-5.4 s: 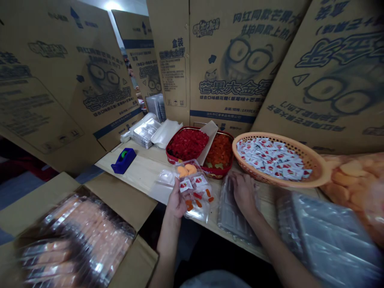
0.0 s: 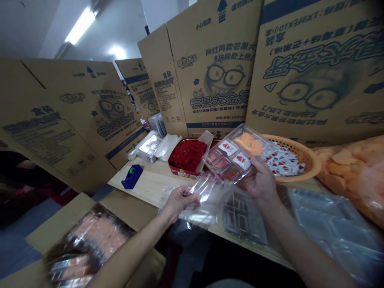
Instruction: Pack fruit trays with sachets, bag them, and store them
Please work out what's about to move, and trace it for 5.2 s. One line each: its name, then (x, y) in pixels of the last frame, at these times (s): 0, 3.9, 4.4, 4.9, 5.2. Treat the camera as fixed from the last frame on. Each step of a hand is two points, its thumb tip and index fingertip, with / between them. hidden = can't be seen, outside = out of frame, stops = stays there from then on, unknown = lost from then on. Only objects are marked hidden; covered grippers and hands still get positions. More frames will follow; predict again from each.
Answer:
clear tray filled with fruit candy and sachets: (235, 156) (57, 257) hidden hidden hidden
clear plastic tray lid: (235, 154) (57, 257) hidden hidden hidden
clear plastic bag: (201, 200) (66, 252) hidden hidden hidden
left hand: (199, 195)/(191, 195) (49, 246)/(47, 251) unknown

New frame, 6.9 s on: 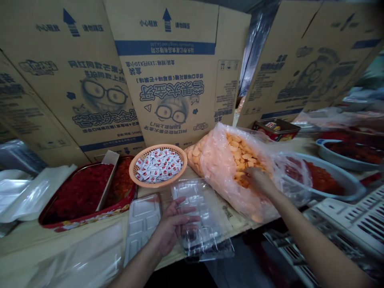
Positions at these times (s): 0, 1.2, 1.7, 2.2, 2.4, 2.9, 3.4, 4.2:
clear compartment tray: (196, 214) (195, 214) (190, 215) (173, 226) (165, 225) (157, 225) (152, 225) (142, 231)
orange mango-shaped slice: hidden (188, 194) (176, 195) (160, 204) (152, 206) (139, 207) (132, 208) (121, 212)
orange mango-shaped slice: hidden hidden (212, 180) (165, 202) (162, 203) (150, 203) (139, 204) (131, 206)
left hand: (190, 218)/(184, 199) (188, 219)/(182, 198) (175, 222)/(172, 202) (157, 234)/(158, 209) (148, 235)/(150, 210) (136, 237)/(138, 212) (130, 238)/(133, 214) (115, 242)/(117, 218)
right hand: (242, 173)/(244, 176) (247, 179)/(245, 181) (213, 171)/(214, 173) (164, 201)/(162, 204) (163, 203)/(158, 204) (152, 200)/(146, 207) (144, 201)/(143, 203) (162, 182)/(157, 178)

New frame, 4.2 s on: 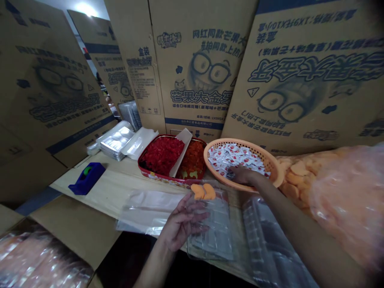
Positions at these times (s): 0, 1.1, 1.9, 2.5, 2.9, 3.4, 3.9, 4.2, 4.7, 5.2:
clear compartment tray: (206, 218) (197, 202) (192, 210) (165, 216) (155, 207) (155, 207) (156, 208) (155, 208) (151, 208) (155, 210)
orange mango-shaped slice: (198, 191) (189, 181) (185, 187) (155, 196) (144, 192) (145, 192) (144, 195) stops
orange mango-shaped slice: (209, 191) (197, 178) (180, 187) (166, 194) (153, 188) (153, 189) (152, 192) stops
white and red sachet: hidden (191, 197) (184, 204) (155, 216) (146, 208) stops
white and red sachet: hidden hidden (200, 205) (172, 212) (160, 200) (160, 201) (158, 202) stops
bunch of orange gummy candies: hidden hidden hidden hidden hidden (191, 170) (161, 217) (161, 217) (151, 226) (160, 222)
left hand: (193, 216)/(192, 194) (185, 194)/(187, 187) (177, 199)/(182, 192) (146, 213)/(151, 202) (139, 207)/(141, 197) stops
right hand: (234, 181)/(227, 174) (191, 191)/(192, 190) (194, 197)/(186, 188) (190, 172)/(187, 165) (187, 170)/(186, 166) (187, 167)/(189, 165) (159, 212)/(165, 207) (158, 211)/(164, 206) (143, 219)/(143, 220) (160, 212)/(162, 211)

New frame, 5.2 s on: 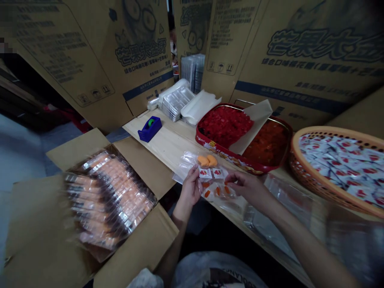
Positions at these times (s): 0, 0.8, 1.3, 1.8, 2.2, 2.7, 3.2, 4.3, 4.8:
clear compartment tray: (214, 178) (214, 176) (212, 177) (213, 176) (212, 176) (212, 176) (224, 187) (249, 209) (287, 229)
clear plastic tray lid: (282, 216) (282, 216) (282, 216) (282, 216) (282, 216) (282, 216) (282, 216) (254, 207) (287, 226)
orange mango-shaped slice: (203, 161) (204, 159) (203, 160) (204, 161) (203, 160) (204, 160) (217, 167) (245, 183) (283, 190)
orange mango-shaped slice: (212, 161) (213, 159) (212, 161) (214, 161) (213, 160) (212, 160) (229, 168) hidden (306, 201)
white and red sachet: (205, 173) (206, 172) (205, 173) (205, 173) (205, 172) (205, 173) (215, 182) (240, 199) (269, 211)
white and red sachet: (218, 173) (219, 172) (218, 172) (219, 173) (218, 172) (219, 173) (233, 184) (261, 208) (305, 232)
bunch of orange gummy candies: (218, 191) (219, 190) (214, 191) (217, 190) (207, 191) (217, 190) (227, 203) (250, 229) (277, 250)
red gummy candy: hidden (226, 141) (219, 182) (216, 187) (216, 187) (215, 188) (226, 201) hidden (276, 246)
left hand: (200, 169)/(200, 163) (199, 169)/(199, 163) (201, 169)/(200, 164) (200, 169)/(200, 163) (201, 169)/(200, 163) (201, 169)/(200, 163) (211, 179)/(209, 170) (238, 201)/(235, 184) (268, 208)/(265, 188)
right hand: (225, 183)/(224, 183) (223, 144)/(222, 145) (223, 182)/(219, 180) (267, 181)/(263, 178) (217, 184)/(215, 187) (261, 157)/(259, 148) (287, 180)/(284, 174) (253, 165)/(248, 160) (309, 212)/(302, 206)

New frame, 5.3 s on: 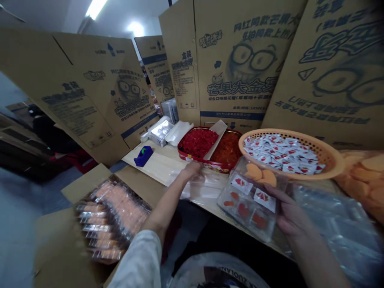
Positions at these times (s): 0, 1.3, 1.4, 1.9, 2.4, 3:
clear compartment tray: (252, 196) (267, 168) (270, 163) (257, 153) (248, 157) (242, 161)
clear plastic tray lid: (252, 194) (268, 166) (271, 161) (259, 150) (249, 155) (243, 159)
clear plastic bag: hidden (204, 180) (206, 185) (208, 188) (208, 185) (210, 184)
orange mango-shaped slice: (254, 171) (285, 152) (292, 147) (279, 141) (267, 143) (255, 144)
orange mango-shaped slice: (268, 178) (301, 162) (309, 156) (291, 151) (279, 152) (268, 152)
white and red sachet: (241, 184) (262, 157) (268, 149) (254, 141) (241, 147) (234, 154)
white and red sachet: (264, 199) (281, 177) (284, 171) (264, 161) (255, 165) (249, 169)
bunch of orange gummy candies: (243, 210) (249, 176) (251, 168) (238, 160) (230, 165) (226, 173)
red gummy candy: (242, 208) (250, 175) (251, 167) (238, 159) (231, 164) (226, 171)
right hand: (261, 186)/(257, 180) (287, 168)/(283, 156) (292, 162)/(287, 150) (276, 151)/(272, 144) (265, 154)/(265, 146) (254, 157)/(257, 149)

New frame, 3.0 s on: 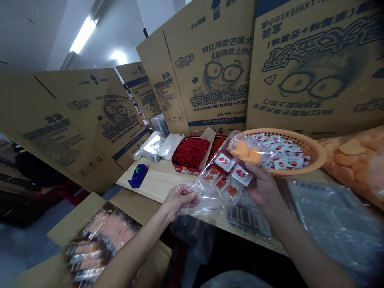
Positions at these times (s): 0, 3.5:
right hand: (243, 162)/(244, 154) (322, 186)/(315, 185)

